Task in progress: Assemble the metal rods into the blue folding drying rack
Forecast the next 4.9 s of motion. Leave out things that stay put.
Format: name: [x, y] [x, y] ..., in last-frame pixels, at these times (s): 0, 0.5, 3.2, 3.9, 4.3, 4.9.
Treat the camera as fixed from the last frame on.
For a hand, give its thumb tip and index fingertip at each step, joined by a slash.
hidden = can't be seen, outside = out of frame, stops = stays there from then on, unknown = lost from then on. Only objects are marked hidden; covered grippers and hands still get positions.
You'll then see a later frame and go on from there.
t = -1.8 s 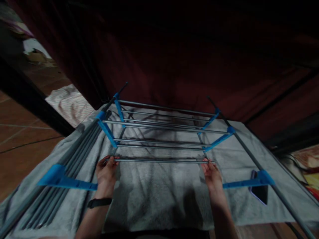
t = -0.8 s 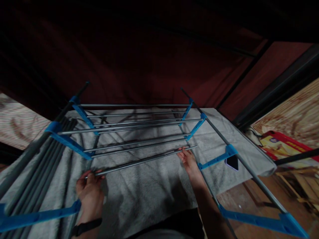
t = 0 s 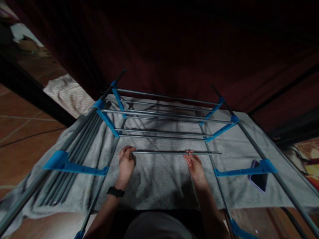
silver metal rod: [172, 152] [175, 154] [160, 151] [144, 140] [158, 133] [173, 149]
left hand: [132, 155]/[136, 151] [137, 156]/[143, 153] [148, 147]/[141, 142] [169, 150]/[169, 145] [168, 151]/[168, 146] [171, 156]/[169, 151]
right hand: [190, 154]/[192, 155] [191, 157]/[193, 156] [200, 153]/[201, 154] [193, 157]/[191, 160] [165, 162]/[165, 168] [171, 161]/[168, 160]

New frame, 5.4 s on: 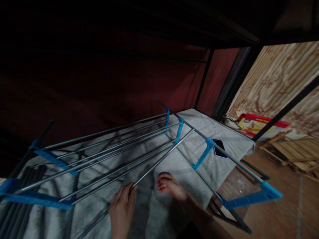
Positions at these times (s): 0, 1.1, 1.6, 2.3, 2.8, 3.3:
silver metal rod: [139, 181] [142, 187] [146, 185] [149, 183] [149, 181] [146, 183]
left hand: [136, 189]/[134, 185] [135, 197]/[137, 191] [128, 202]/[133, 195] [123, 206]/[128, 199] [102, 216]/[106, 209] [90, 220]/[85, 217]
right hand: [159, 180]/[158, 180] [174, 165]/[175, 164] [176, 164]/[178, 166] [179, 163]/[180, 161] [180, 160]/[182, 161] [180, 159]/[182, 161]

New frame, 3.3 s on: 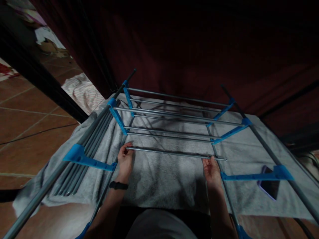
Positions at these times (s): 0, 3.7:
left hand: [133, 148]/[130, 144] [126, 144]/[122, 146]

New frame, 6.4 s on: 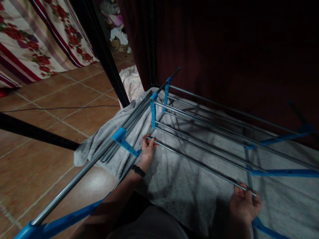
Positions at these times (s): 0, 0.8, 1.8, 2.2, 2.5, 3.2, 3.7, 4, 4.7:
silver metal rod: [192, 161] [192, 161] [194, 160] [202, 164] [204, 165] [207, 167] [207, 168] [205, 167] [209, 168]
left hand: [155, 138]/[150, 135] [155, 137]/[149, 136] [160, 138]/[158, 139] [175, 148]/[171, 147] [177, 150]/[173, 149] [182, 157]/[180, 161] [177, 158]/[182, 156] [173, 156]/[179, 155] [168, 153]/[173, 151]
right hand: [245, 190]/[254, 194] [248, 189]/[254, 195] [247, 189]/[252, 195] [242, 187]/[245, 188] unknown

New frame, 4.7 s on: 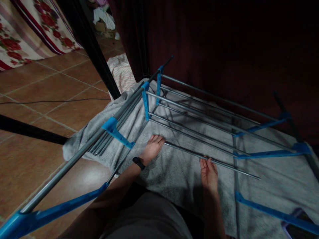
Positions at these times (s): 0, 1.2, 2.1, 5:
silver metal rod: [199, 155] [198, 153] [197, 152] [190, 146]
left hand: [162, 144]/[167, 142] [163, 140]/[160, 138] [164, 141]/[159, 138] unknown
right hand: [208, 160]/[210, 164] [210, 157]/[209, 159] [212, 156]/[210, 158] [248, 166]/[246, 171]

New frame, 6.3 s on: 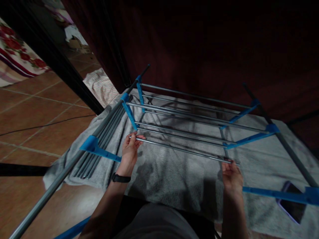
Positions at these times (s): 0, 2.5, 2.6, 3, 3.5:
silver metal rod: [178, 149] [184, 136] [184, 136] [184, 135] [181, 134]
left hand: [135, 134]/[136, 134] [134, 131]/[134, 133] [133, 131]/[134, 133] [136, 132]/[135, 132] [129, 127]/[132, 127]
right hand: [231, 162]/[234, 167] [240, 135]/[242, 137] [240, 135]/[242, 137] [241, 135]/[242, 138] [248, 142]/[251, 144]

